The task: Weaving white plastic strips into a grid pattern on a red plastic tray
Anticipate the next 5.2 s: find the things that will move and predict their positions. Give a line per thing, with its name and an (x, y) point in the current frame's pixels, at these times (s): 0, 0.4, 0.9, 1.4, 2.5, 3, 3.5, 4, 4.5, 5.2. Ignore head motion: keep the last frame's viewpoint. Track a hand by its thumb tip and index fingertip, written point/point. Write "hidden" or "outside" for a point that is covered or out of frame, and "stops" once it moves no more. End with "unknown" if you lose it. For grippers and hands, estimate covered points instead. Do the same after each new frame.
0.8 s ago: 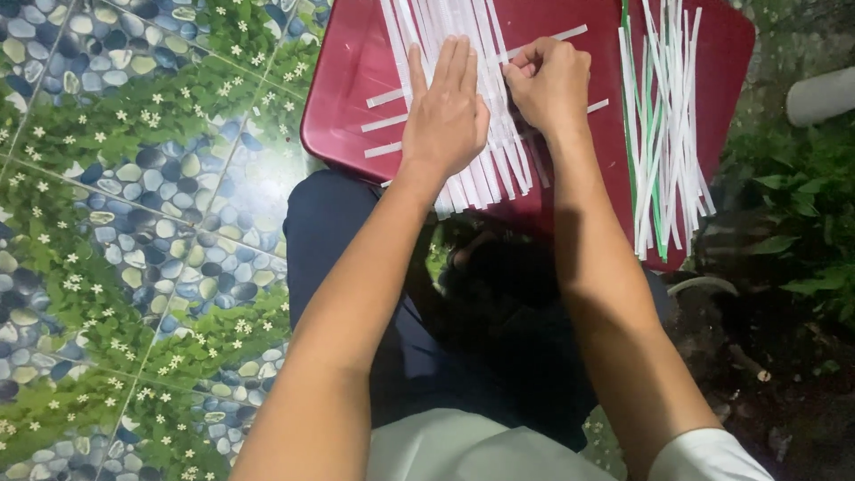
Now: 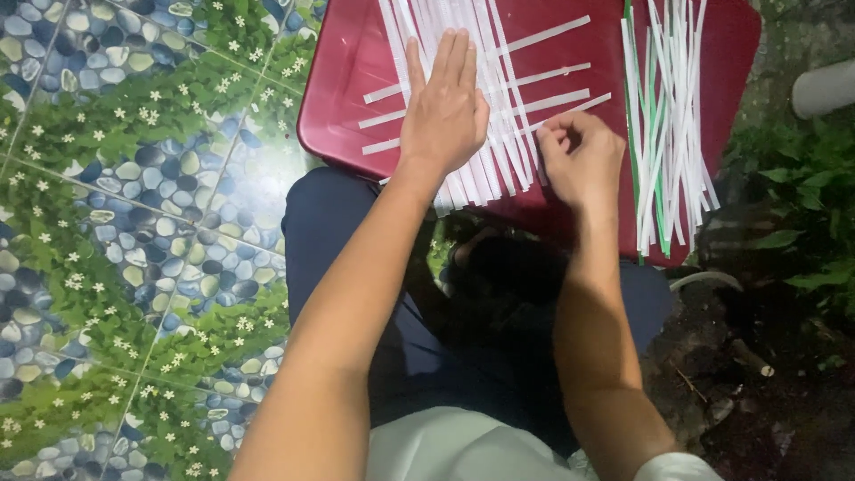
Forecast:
right hand: (550, 130)/(542, 134) (541, 157)/(539, 164) (543, 159)/(537, 164) (544, 159)/(538, 164) (544, 108)/(537, 75) (534, 106)/(526, 71) (546, 104)/(531, 76) (572, 99)/(559, 69) (566, 164)/(550, 152) (529, 179)/(536, 155)

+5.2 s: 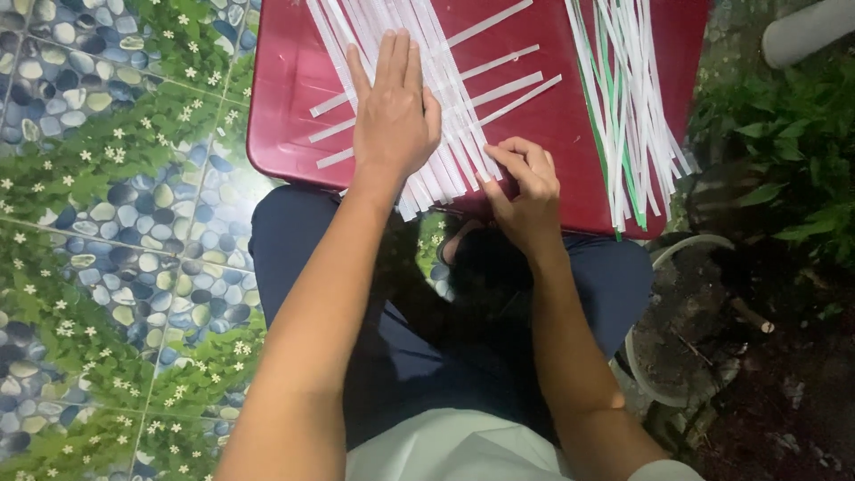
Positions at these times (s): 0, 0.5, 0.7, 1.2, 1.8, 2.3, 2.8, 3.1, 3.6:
left hand: (429, 92)/(414, 41) (428, 91)/(414, 39) (428, 91)/(414, 39) (427, 92)/(413, 39) (432, 94)/(417, 41) (465, 132)/(458, 71) (451, 153)/(402, 107) (429, 134)/(376, 76) (395, 114)/(346, 64)
right hand: (486, 172)/(490, 147) (491, 168)/(491, 144) (493, 169)/(488, 144) (460, 162)/(451, 140) (456, 173)/(458, 144) (412, 91)/(407, 42) (416, 95)/(408, 63) (421, 88)/(413, 54) (426, 79)/(420, 63)

